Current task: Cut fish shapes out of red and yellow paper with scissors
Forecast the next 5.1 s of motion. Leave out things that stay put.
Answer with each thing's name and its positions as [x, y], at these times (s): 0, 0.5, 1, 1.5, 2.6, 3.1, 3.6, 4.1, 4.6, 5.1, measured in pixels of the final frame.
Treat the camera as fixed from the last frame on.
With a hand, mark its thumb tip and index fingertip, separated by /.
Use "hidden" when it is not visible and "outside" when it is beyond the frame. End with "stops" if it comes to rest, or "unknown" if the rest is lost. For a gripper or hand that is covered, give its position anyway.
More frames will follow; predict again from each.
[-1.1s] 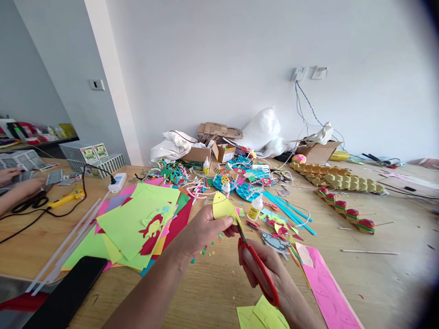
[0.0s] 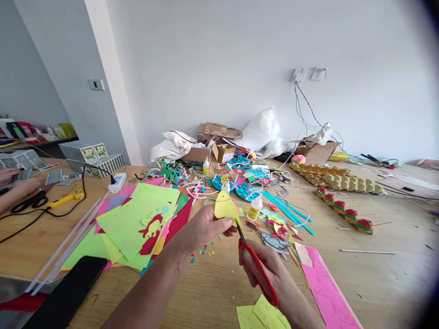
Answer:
left hand: [234, 222]/[237, 227] [234, 222]/[236, 227] [235, 220]/[238, 227] [234, 220]/[238, 226] [235, 220]/[239, 226] [232, 218]/[235, 223] [233, 219]/[236, 224] [232, 219]/[236, 224] [234, 221]/[235, 225] [233, 215]/[232, 214]

